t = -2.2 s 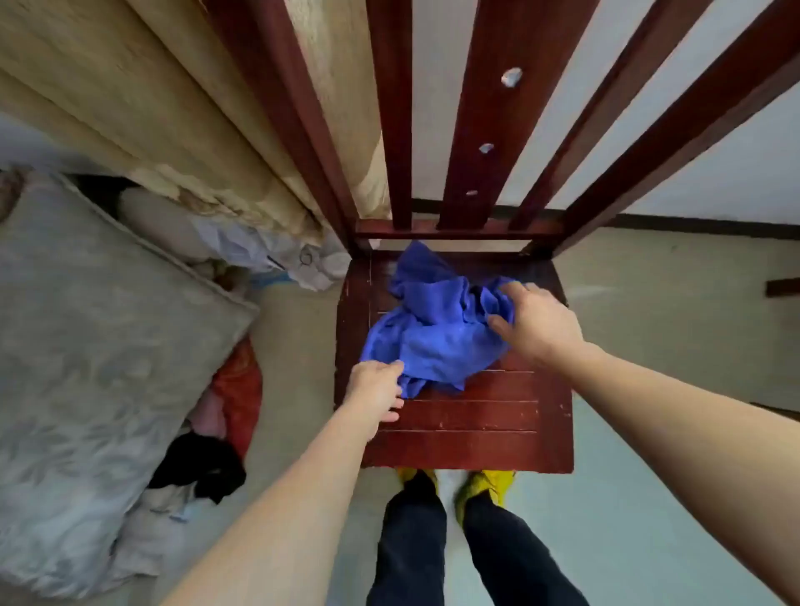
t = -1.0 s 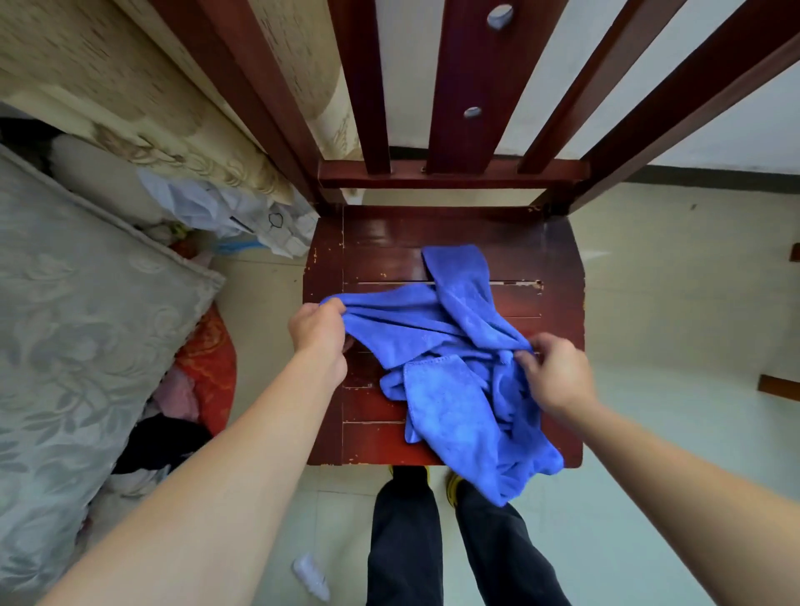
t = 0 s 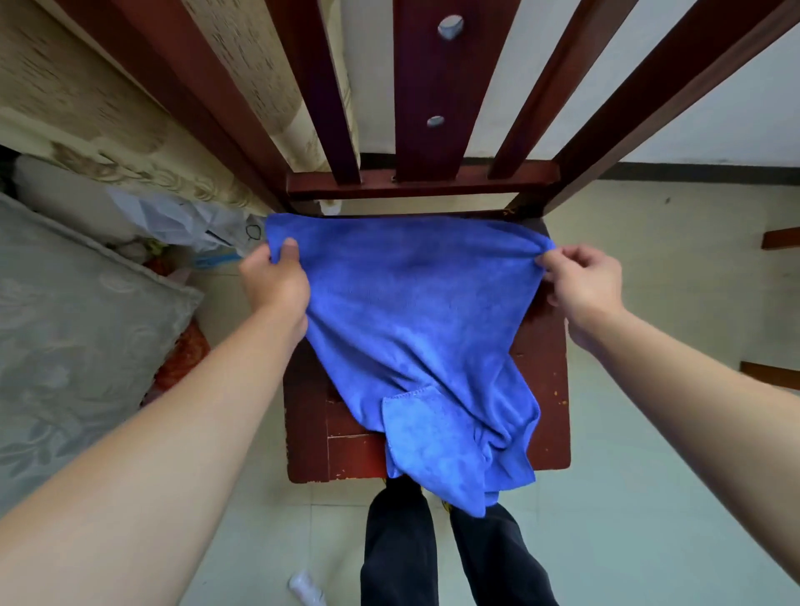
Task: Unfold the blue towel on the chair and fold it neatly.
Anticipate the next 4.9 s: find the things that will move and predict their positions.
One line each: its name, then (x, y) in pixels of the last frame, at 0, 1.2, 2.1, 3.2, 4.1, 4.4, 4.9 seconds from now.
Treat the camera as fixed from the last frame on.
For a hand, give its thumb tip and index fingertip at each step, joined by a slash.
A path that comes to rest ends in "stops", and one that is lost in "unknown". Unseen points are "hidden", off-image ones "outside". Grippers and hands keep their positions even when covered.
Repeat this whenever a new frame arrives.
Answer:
blue towel: (422, 340) (430, 342) (434, 391) (435, 347) (434, 342) (437, 354) (450, 387)
left hand: (287, 241)/(295, 251) (371, 434)/(369, 439) (325, 319)/(322, 324) (329, 318)/(321, 332) (340, 486)/(325, 478) (347, 485)/(344, 499) (304, 385)/(300, 404)
right hand: (540, 260)/(545, 261) (534, 419)/(544, 435) (529, 316)/(530, 305) (559, 319)/(569, 317) (539, 477)/(541, 467) (539, 479)/(541, 490) (581, 362)/(584, 379)

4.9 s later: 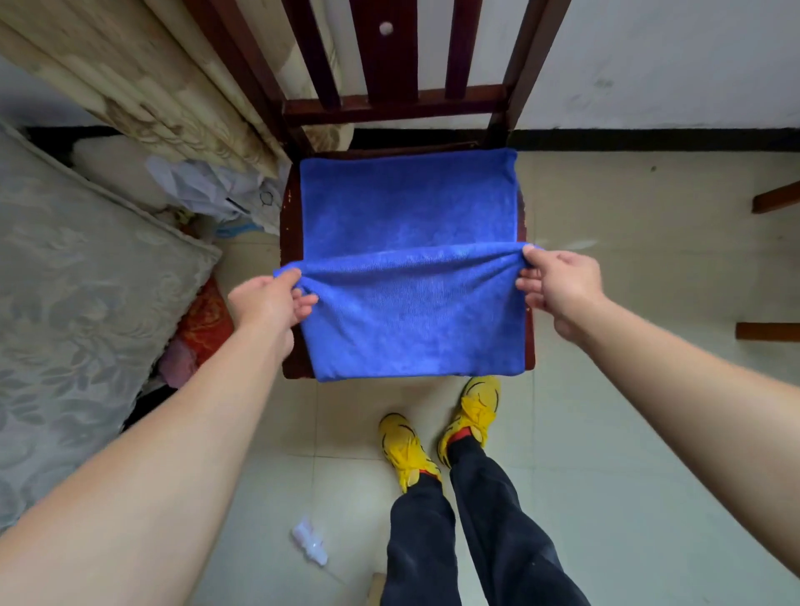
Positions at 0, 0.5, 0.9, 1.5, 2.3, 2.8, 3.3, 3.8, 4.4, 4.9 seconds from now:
blue towel: (414, 269) (411, 265) (411, 262) (405, 237) (406, 261) (407, 378) (419, 528) (401, 421) (400, 293) (413, 275)
left hand: (293, 270)/(288, 280) (312, 350)/(298, 356) (345, 379)/(335, 379) (298, 270)/(289, 273) (303, 358)/(299, 359) (241, 533)/(250, 512) outside (215, 527)/(238, 505) (259, 234)/(266, 234) (306, 195)/(312, 194)
right hand: (526, 246)/(529, 260) (554, 327)/(553, 317) (516, 379)/(520, 375) (520, 246)/(520, 249) (533, 338)/(532, 348) (594, 552)/(611, 540) outside (618, 495)/(611, 492) (564, 228)/(560, 234) (518, 181)/(515, 186)

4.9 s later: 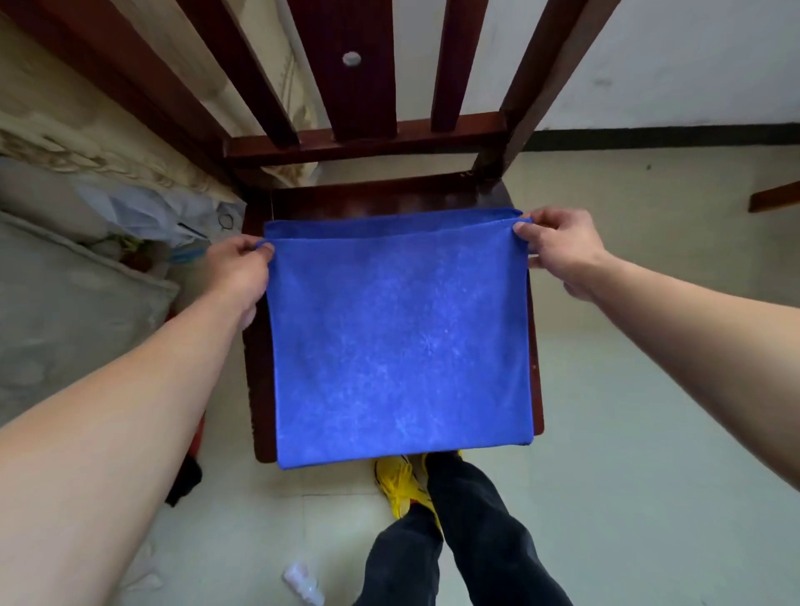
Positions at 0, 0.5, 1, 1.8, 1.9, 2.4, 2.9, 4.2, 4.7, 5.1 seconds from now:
blue towel: (401, 337) (402, 331) (400, 335) (397, 339) (399, 338) (409, 417) (408, 413) (396, 348) (392, 371) (398, 374)
left hand: (266, 245)/(272, 245) (256, 217)/(260, 221) (278, 253)/(256, 257) (305, 446)/(286, 464) (300, 450)/(281, 456) (289, 535)/(274, 533) (263, 507)/(257, 476) (307, 361)/(279, 377) (291, 433)/(270, 421) (377, 355)/(383, 323)
right hand: (519, 222)/(515, 227) (526, 194)/(525, 198) (512, 238)/(537, 228) (507, 436)/(520, 443) (512, 439)/(525, 439) (545, 506)/(551, 515) (586, 449)/(570, 419) (504, 310)/(535, 320) (511, 382)/(539, 386) (489, 360)/(531, 362)

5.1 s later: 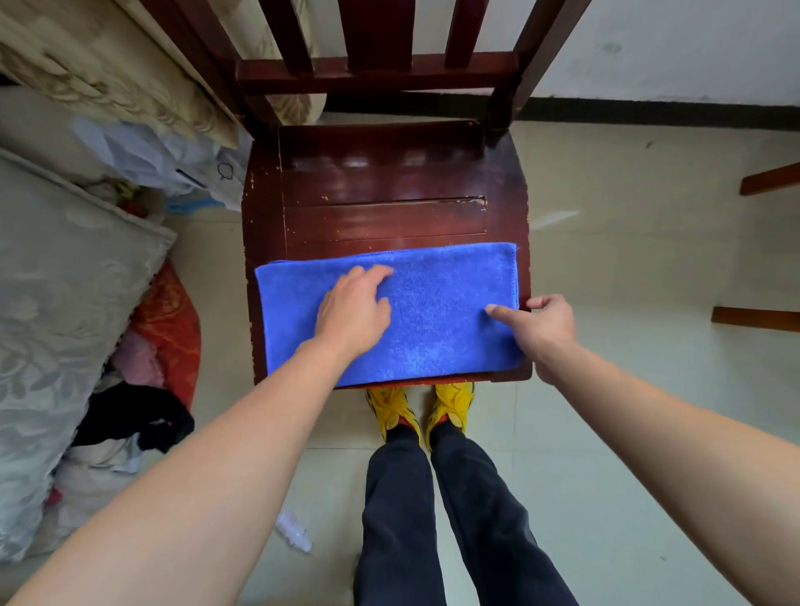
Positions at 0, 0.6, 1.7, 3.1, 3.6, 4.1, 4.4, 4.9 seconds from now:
blue towel: (398, 315) (462, 302) (404, 315) (428, 291) (408, 305) (421, 323) (430, 355) (603, 432)
left hand: (379, 294)/(385, 266) (341, 285)/(344, 272) (339, 296)/(354, 287) (390, 209)/(403, 249) (356, 283)/(368, 257) (383, 286)/(413, 258) (376, 344)/(392, 320) (503, 410)/(544, 369)
right hand: (486, 305)/(525, 310) (546, 265)/(555, 254) (438, 260)/(430, 263) (462, 294)/(469, 269) (428, 375)/(418, 348) (434, 353)/(459, 311) (461, 375)/(469, 347) (654, 487)/(645, 414)

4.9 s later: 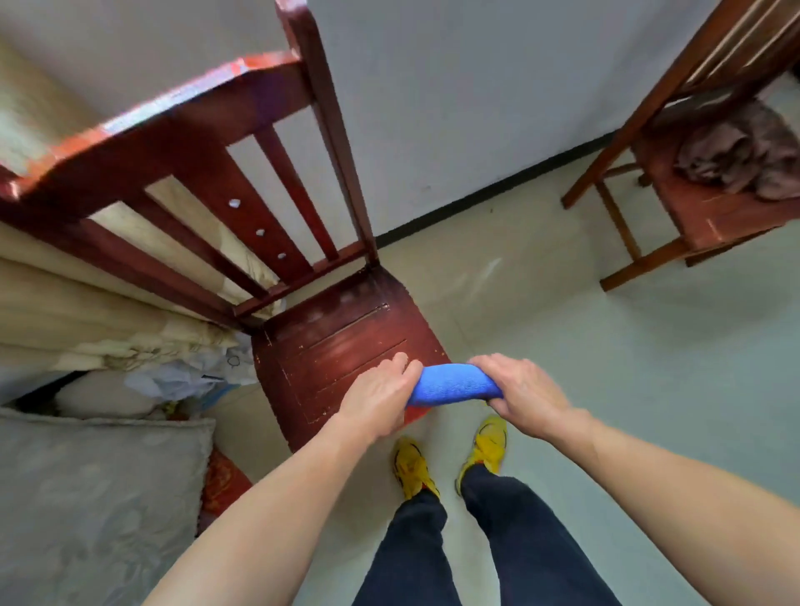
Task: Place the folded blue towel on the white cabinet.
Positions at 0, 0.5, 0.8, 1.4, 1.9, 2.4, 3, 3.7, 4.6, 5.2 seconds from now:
blue towel: (451, 384) outside outside hidden hidden hidden hidden hidden hidden hidden
left hand: (402, 393)/(413, 369) outside outside unknown
right hand: (487, 397)/(470, 368) outside outside unknown

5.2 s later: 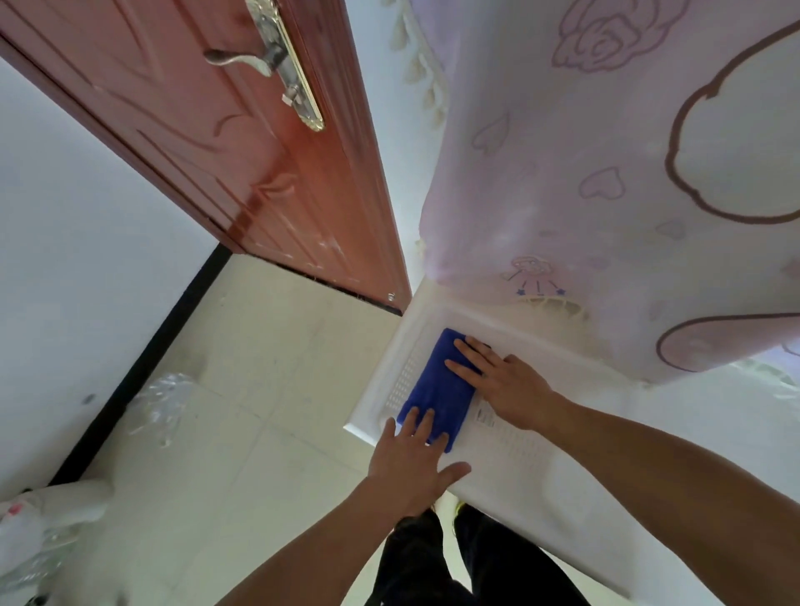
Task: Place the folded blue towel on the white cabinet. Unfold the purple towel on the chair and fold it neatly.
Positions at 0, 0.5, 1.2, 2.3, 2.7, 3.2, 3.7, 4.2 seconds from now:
blue towel: (441, 389) (433, 427) hidden hidden hidden hidden hidden hidden
left hand: (471, 468)/(450, 424) (400, 485)/(386, 466) outside outside outside outside outside outside
right hand: (484, 384)/(448, 356) (447, 360)/(437, 356) outside outside outside outside outside outside

